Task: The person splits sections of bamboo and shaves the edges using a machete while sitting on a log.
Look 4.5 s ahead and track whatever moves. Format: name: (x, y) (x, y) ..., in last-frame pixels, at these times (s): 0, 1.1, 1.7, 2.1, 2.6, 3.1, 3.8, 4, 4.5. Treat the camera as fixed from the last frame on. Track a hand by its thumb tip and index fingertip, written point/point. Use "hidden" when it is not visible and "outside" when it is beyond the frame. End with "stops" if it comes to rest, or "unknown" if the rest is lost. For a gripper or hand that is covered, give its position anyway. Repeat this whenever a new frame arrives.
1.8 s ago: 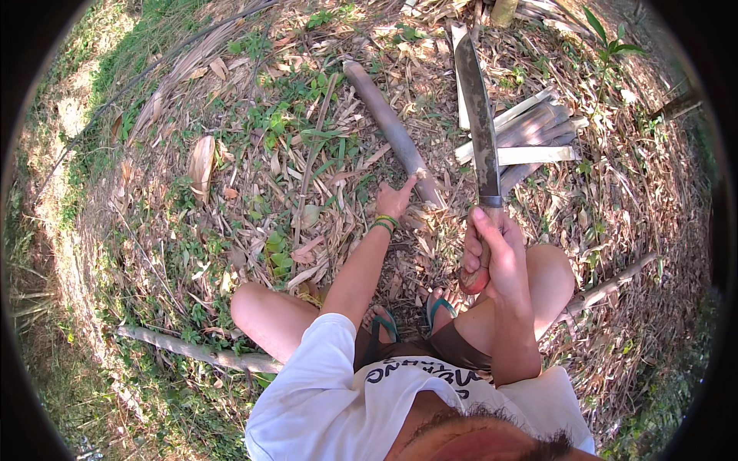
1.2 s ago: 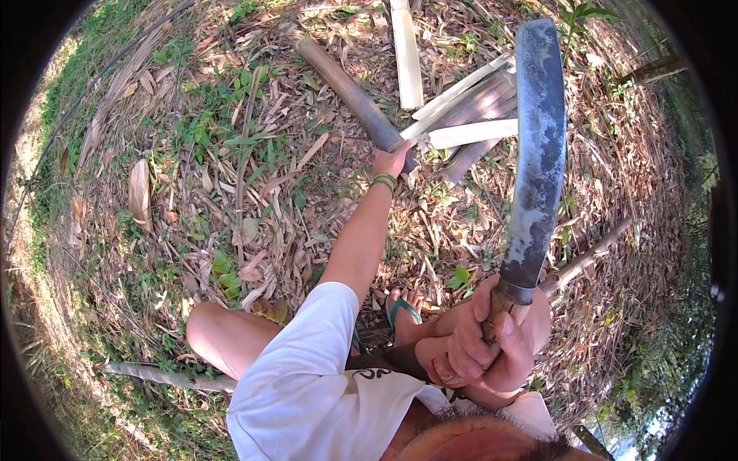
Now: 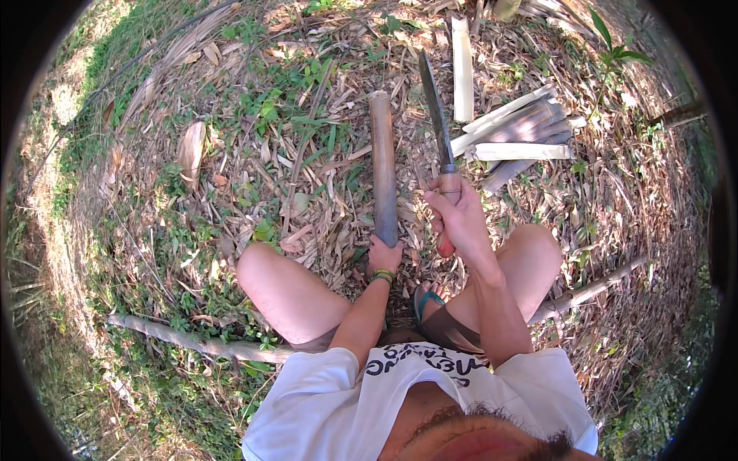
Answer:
dark bamboo tube: (384, 168) (374, 180) (377, 182) (385, 178) (384, 180) (378, 180) (387, 177) (394, 175) (388, 178)
machete with wooden handle: (443, 144) (403, 154) (368, 107) (381, 144) (466, 83) (374, 148) (391, 133) (393, 140) (391, 129)
right hand: (428, 190)/(433, 188) (386, 195)/(393, 203) (360, 151)/(368, 158) (373, 159)/(382, 172) (391, 116)/(391, 131) (371, 173)/(385, 180) (395, 157)/(398, 157) (385, 171)/(393, 173) (383, 140)/(390, 151)

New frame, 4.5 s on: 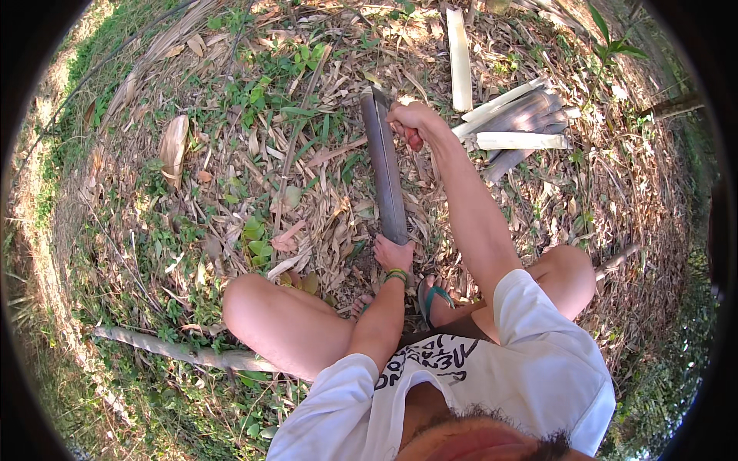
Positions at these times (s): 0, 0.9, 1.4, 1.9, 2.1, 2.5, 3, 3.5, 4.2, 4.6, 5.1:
dark bamboo tube: (385, 167) (390, 163) (386, 168) (365, 170) (375, 168) (379, 168) (377, 173) (385, 173) (392, 168) (385, 161) (279, 163)
machete with wooden handle: (393, 113) (391, 142) (437, 106) (418, 121) (414, 104) (387, 156) (382, 76) (387, 133) (403, 137) (424, 114) (322, 118)
left hand: (410, 243)/(380, 237) (422, 242)/(394, 238) (405, 244)/(378, 239) (399, 246)/(366, 237) (406, 243)/(373, 234) (410, 245)/(381, 239) (407, 247)/(377, 244) (414, 252)/(382, 243) (409, 251)/(380, 239) (382, 237)/(360, 220) (198, 180)/(221, 131)
right hand: (385, 125)/(392, 136) (397, 172)/(407, 165) (421, 141)/(433, 142) (410, 155)/(420, 156) (398, 148)/(408, 150) (383, 183)/(394, 181) (421, 60)/(411, 73) (391, 156)/(398, 173) (386, 174)/(390, 173) (418, 155)/(425, 142) (358, 179)/(359, 139)

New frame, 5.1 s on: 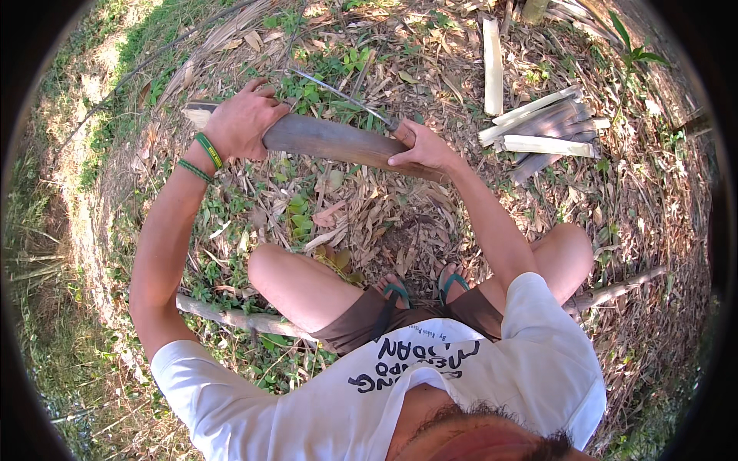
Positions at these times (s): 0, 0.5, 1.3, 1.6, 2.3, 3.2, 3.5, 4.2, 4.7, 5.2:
dark bamboo tube: (329, 141) (400, 127) (422, 165) stops
machete with wooden handle: (367, 109) (423, 107) (428, 129) (427, 149) (440, 48) (435, 138) (426, 136) (438, 116) (451, 128) (425, 150)
left hand: (263, 144)/(285, 110) (403, 171)/(359, 150) (441, 235)/(410, 216) (442, 243)/(413, 229) (440, 234)/(411, 220) (443, 237)/(414, 223) (441, 238)/(415, 220) (443, 241)/(415, 224) (434, 230)/(408, 220) (447, 237)/(420, 226)
right hand: (392, 161)/(397, 130) (400, 151)/(416, 138) (421, 157)/(429, 162) (420, 173)/(428, 179) (419, 55)/(428, 65) (443, 165)/(447, 168) (431, 163)/(434, 166) (435, 153)/(441, 151) (437, 155)/(444, 153) (423, 175)/(435, 175)

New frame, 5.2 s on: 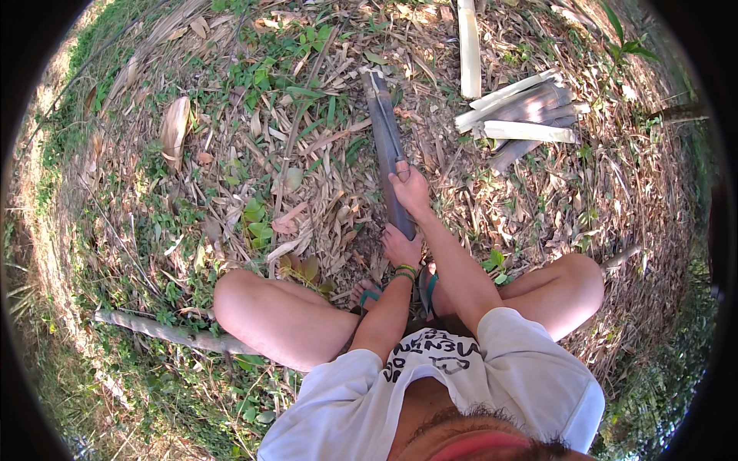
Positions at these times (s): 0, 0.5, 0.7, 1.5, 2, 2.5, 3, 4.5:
dark bamboo tube: (387, 157) (397, 155) (386, 156) (385, 157) (389, 162) (380, 155) (393, 159) (403, 50)
machete with wooden handle: (394, 143) (512, 79) (386, 140) (394, 133) (441, 174) (451, 182) stops
left hand: (420, 234)/(390, 225) (422, 233)/(390, 225) (420, 235)/(387, 228) (420, 233)/(383, 224) (404, 222)/(390, 226) (381, 186)/(401, 191) (394, 238)/(370, 189) (370, 3)/(351, 4)
right hand: (392, 171)/(404, 169) (419, 105)/(426, 107) (387, 171)/(398, 172) (401, 167)/(400, 164) (429, 193)/(447, 185) (389, 218)/(410, 188) (389, 184)/(389, 168) (439, 88)/(446, 65)

